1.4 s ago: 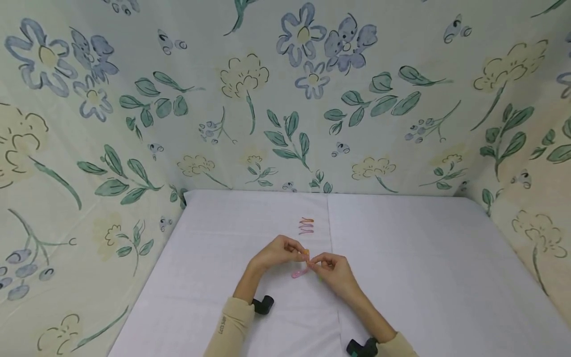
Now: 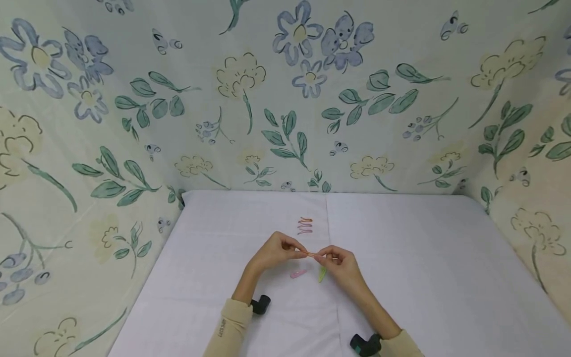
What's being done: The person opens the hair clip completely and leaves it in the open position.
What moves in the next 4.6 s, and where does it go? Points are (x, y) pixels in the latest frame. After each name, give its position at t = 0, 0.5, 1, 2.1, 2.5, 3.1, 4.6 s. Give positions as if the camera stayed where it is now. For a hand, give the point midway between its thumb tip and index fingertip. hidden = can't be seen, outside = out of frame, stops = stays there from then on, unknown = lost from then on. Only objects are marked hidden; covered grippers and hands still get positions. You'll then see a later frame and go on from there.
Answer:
orange hair clip: (311, 255) (309, 257) (313, 251) (311, 250) (311, 250) (308, 246) (302, 236)
left hand: (311, 256) (310, 258) (313, 251) (310, 251) (309, 254) (306, 249) (302, 237)
right hand: (321, 258) (318, 261) (323, 256) (323, 254) (322, 254) (319, 249) (315, 235)

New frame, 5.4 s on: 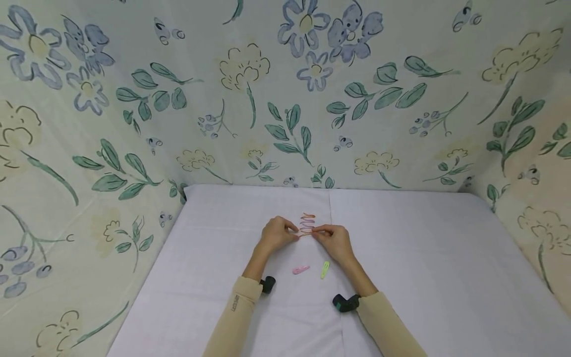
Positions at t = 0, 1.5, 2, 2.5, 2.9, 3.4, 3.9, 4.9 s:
green hair clip: (325, 270) (318, 258) (317, 250) (317, 252) (318, 251) (318, 250) (317, 253) (319, 248)
left hand: (303, 235) (315, 262) (315, 251) (313, 253) (313, 252) (317, 252) (317, 253) (319, 248)
right hand: (317, 233) (330, 257) (328, 253) (327, 255) (327, 254) (330, 254) (328, 258) (330, 252)

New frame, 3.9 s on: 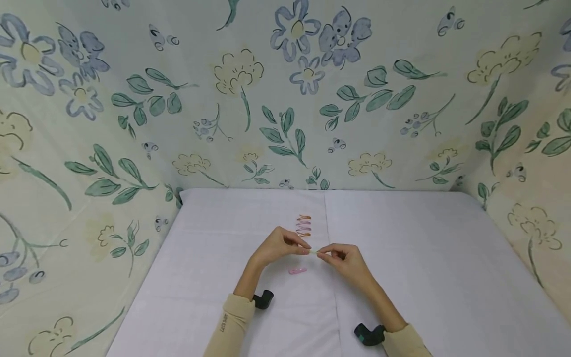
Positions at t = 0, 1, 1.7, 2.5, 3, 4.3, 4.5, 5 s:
green hair clip: (313, 252) (315, 247) (318, 245) (302, 247) (300, 239) stops
left hand: (313, 252) (315, 247) (318, 244) (303, 249) (298, 243) (293, 271) stops
right hand: (323, 256) (325, 251) (327, 249) (313, 248) (311, 240) (312, 266) stops

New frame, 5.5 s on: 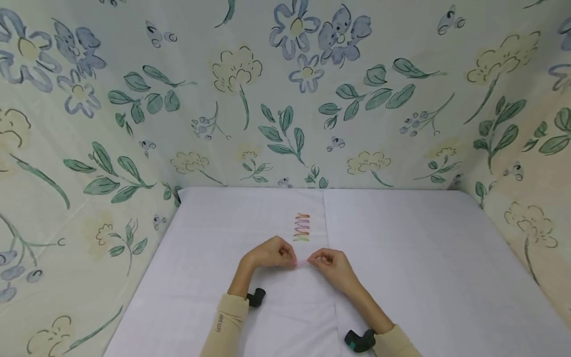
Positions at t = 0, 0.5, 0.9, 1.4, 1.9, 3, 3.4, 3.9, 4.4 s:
pink hair clip: (302, 262) (303, 255) (303, 252) (304, 267) (306, 257) (303, 253) (304, 248) (304, 244) (301, 244)
left hand: (298, 266) (305, 253) (307, 254) (309, 270) (304, 260) (304, 253) (304, 248) stops
right hand: (313, 263) (311, 261) (311, 261) (311, 261) (317, 255) (313, 254) (314, 251) (313, 248) (310, 246)

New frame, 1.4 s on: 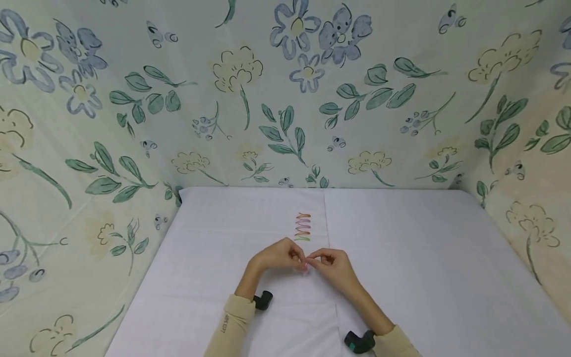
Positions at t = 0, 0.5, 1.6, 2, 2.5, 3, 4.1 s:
pink hair clip: (305, 267) (307, 257) (304, 252) (305, 248) (305, 244) (302, 244) (300, 244)
left hand: (310, 270) (305, 260) (305, 253) (305, 248) (303, 248) (301, 246) (298, 248)
right hand: (312, 261) (318, 254) (313, 254) (315, 250) (313, 248) stops

